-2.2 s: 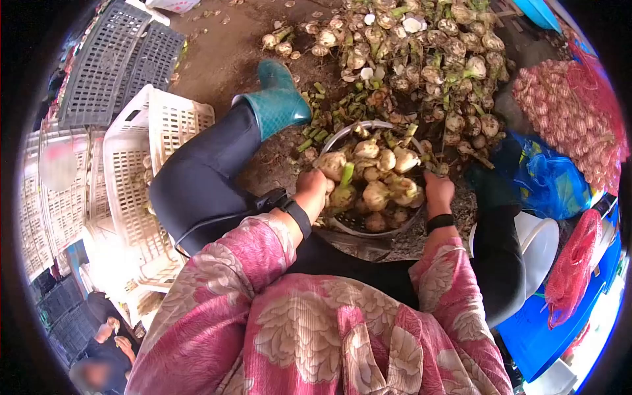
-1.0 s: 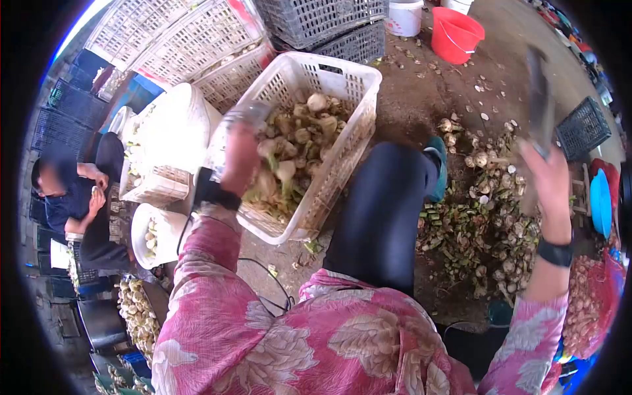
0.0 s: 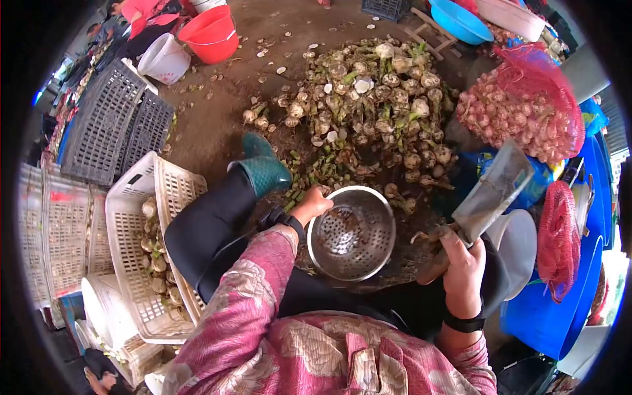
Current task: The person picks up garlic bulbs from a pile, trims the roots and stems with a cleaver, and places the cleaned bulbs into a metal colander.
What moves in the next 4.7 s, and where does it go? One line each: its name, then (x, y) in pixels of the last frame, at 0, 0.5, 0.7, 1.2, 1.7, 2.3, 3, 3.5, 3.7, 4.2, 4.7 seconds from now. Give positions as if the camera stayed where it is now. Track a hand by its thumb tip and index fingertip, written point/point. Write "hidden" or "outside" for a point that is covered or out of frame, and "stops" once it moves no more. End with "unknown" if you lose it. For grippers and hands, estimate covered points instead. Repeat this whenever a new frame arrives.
cleaver with wooden handle: (488, 197) (400, 177) (405, 173) (458, 165) (453, 177) (315, 236) (373, 153) (447, 174) (438, 150) (402, 146) (405, 142)
garlic bulb: hidden (321, 126) (323, 122) (393, 180) (376, 206) (325, 208) (290, 200) (343, 225) (344, 253) stops
garlic bulb: hidden hidden hidden hidden hidden hidden hidden hidden hidden (426, 161) (368, 193)
left hand: (333, 204)/(329, 191) (329, 133)/(316, 130) (331, 127)/(317, 128) (397, 165)/(402, 177) (394, 238)/(386, 185) (317, 182)/(344, 190) (319, 205)/(303, 167) (355, 235)/(352, 219) (341, 202)/(332, 190) (357, 209)/(353, 204) (364, 210)/(368, 162)
right hand: (449, 233)/(444, 230) (380, 202)/(378, 203) (386, 193)/(384, 194) (409, 186)/(417, 169) (410, 208)/(405, 202) (353, 234)/(364, 222) (370, 205)/(376, 205) (425, 186)/(429, 189) (419, 174)/(425, 173) (404, 164)/(413, 155) (390, 163)/(383, 167)

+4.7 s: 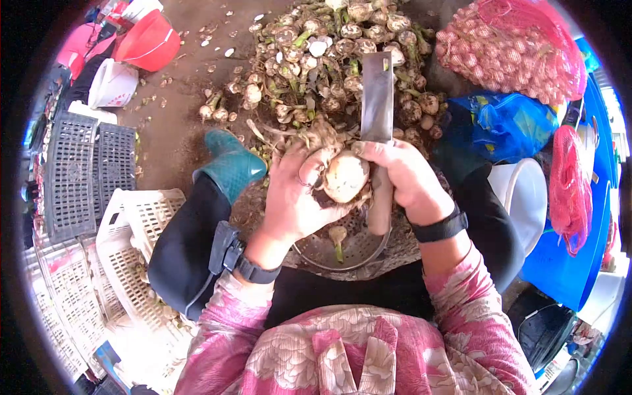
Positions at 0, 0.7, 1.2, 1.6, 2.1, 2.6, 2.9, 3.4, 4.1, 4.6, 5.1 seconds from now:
cleaver with wooden handle: (377, 109) (294, 255) (304, 175) (296, 151) (387, 107) (381, 124) (316, 116) (298, 121) (307, 119) (287, 124) (458, 170)
garlic bulb: (346, 177) (305, 198) (269, 200) (238, 216) (285, 192) (326, 209) (349, 219) stops
left hand: (343, 203)/(331, 148) (265, 189)/(304, 200) (287, 265)/(250, 181) (234, 279)/(214, 197) (312, 209)/(308, 192) (376, 245)/(371, 207) (316, 215)/(307, 192) (310, 215)/(299, 196) (320, 213)/(315, 196) (309, 213)/(302, 195) (390, 248)/(392, 217)
right hand: (362, 142)/(355, 147) (336, 245)/(343, 228) (339, 205)/(350, 194) (328, 237)/(337, 218) (385, 171)/(393, 164) (350, 177)/(344, 183) (487, 90)/(476, 80) unknown

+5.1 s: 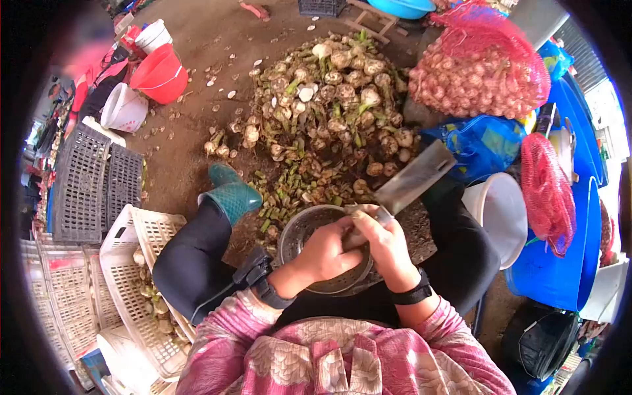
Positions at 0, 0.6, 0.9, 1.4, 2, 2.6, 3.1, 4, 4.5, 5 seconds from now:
cleaver with wooden handle: (410, 183) (425, 165) (420, 164) (404, 177) (282, 266) (291, 230) (304, 204) (386, 170) (376, 169) (366, 171)
garlic bulb: hidden (335, 128) (338, 148) (328, 238) (295, 235) (278, 244) (249, 232) (304, 223) (315, 232) (315, 232)
left hand: (359, 253)/(360, 228) (348, 132)/(337, 117) (350, 131)/(345, 129) (351, 260)/(339, 211) (268, 207)/(296, 210) (287, 255)/(282, 219) (274, 275)/(245, 215) (307, 204)/(299, 199) (281, 142)/(273, 159) (304, 149)/(305, 130)
right hand: (358, 216)/(351, 215) (390, 188)/(390, 194) (384, 189)/(386, 186) (358, 220)/(354, 215) (319, 269)/(324, 252) (321, 246)/(330, 232) (331, 232)/(340, 226) (364, 204)/(365, 209) (356, 191)/(355, 195) (357, 201)/(361, 204)

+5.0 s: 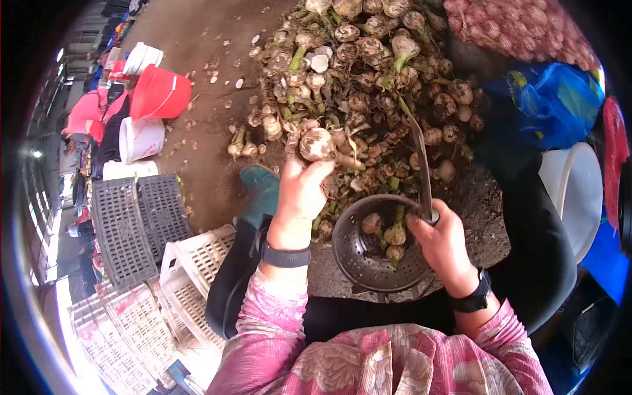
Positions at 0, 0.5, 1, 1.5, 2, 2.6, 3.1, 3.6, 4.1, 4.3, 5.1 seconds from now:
cleaver with wooden handle: (422, 170) (423, 211) (326, 321) (378, 217) (403, 234) (474, 179) (484, 189) (477, 178) (478, 208) (475, 230) (358, 246)
garlic bulb: (316, 144) (314, 253) (337, 250) (309, 250) (256, 258) (347, 211) (393, 221) (393, 221) hidden hidden hidden
garlic bulb: hidden hidden hidden hidden hidden hidden (360, 107) (366, 106) (403, 237) (393, 257) (336, 240)
left hand: (327, 161)/(322, 129) (343, 323)/(306, 276) (293, 267)/(346, 281) (331, 311)/(299, 282) (286, 333)/(233, 281) (370, 255)/(367, 225) (359, 121)/(350, 101) (368, 116)/(359, 98) (407, 279)/(407, 235) (407, 325)/(407, 281) (352, 276)/(338, 238)
right hand: (414, 218)/(420, 217) (428, 262)/(444, 253) (369, 314)/(377, 301) (392, 253)/(405, 244) (397, 276)/(401, 266) (446, 241)/(445, 242) (445, 234)/(440, 232) (445, 215)/(440, 218) (431, 258)/(431, 235) (415, 283)/(416, 265) (388, 269)/(402, 258)

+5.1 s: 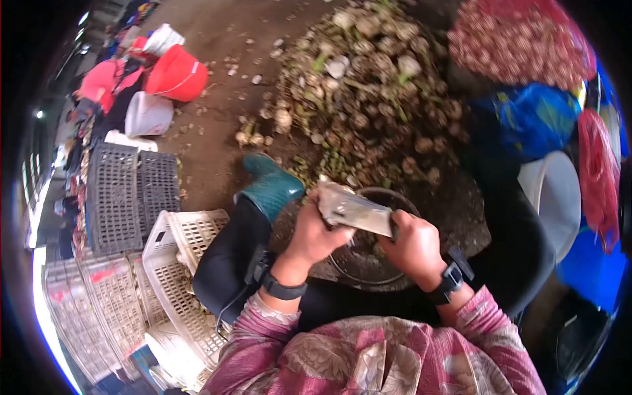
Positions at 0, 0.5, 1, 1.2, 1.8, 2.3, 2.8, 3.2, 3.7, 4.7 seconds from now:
cleaver with wooden handle: (357, 212) (336, 262) (389, 181) (386, 193) (487, 159) (467, 165) (461, 165) (487, 188) (428, 183) (389, 188)
garlic bulb: (336, 212) (337, 220) (302, 214) (285, 216) (376, 231) stops
garlic bulb: hidden hidden hidden hidden hidden (339, 123) (362, 148) (404, 216) (368, 222) (314, 253)
left hand: (354, 229)/(343, 196) (310, 201)/(348, 210) (333, 268)/(300, 213) (300, 254)/(272, 208) (347, 185)/(331, 169) (365, 123)/(342, 120) (380, 135)/(370, 127) (408, 266)/(392, 206) (372, 273)/(363, 223) (317, 257)/(335, 229)
right hand: (383, 236)/(396, 226) (373, 260)/(385, 244) (396, 226)/(406, 222) (386, 240)/(392, 233) (447, 206)/(445, 212) (439, 193)/(433, 194) (435, 191)/(431, 195) (426, 238)/(419, 217) (395, 233)/(397, 223) (398, 226)/(406, 220)

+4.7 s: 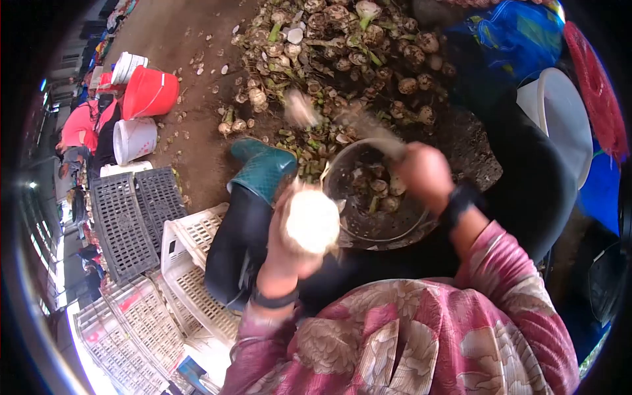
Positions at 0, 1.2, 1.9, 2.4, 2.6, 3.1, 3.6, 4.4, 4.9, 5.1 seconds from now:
cleaver with wooden handle: (373, 133) (514, 79) (465, 80) (481, 77) (486, 94) (333, 229) (326, 248) (406, 118) (450, 118) (510, 113)
garlic bulb: (311, 220) (389, 167) (389, 167) (389, 167) hidden hidden hidden hidden hidden hidden
garlic bulb: hidden hidden (349, 70) (389, 113) (405, 176) (314, 210) (336, 194) (382, 148) hidden hidden
left hand: (299, 223)/(314, 188) (329, 133)/(313, 120) (356, 79)/(347, 84) (361, 139)/(363, 130) (403, 205)/(389, 163) (288, 232)/(308, 194) (287, 173)/(335, 174) (400, 179)/(381, 134) (508, 18)/outside (309, 53)/(314, 46)
right hand: (393, 172)/(401, 164) (469, 118)/(462, 127) (440, 106)/(434, 113) (443, 108)/(440, 120) (430, 146)/(425, 151) (385, 228)/(399, 212) (372, 219)/(383, 202) (399, 164)/(396, 167) (431, 139)/(423, 141) (472, 123)/(466, 136)

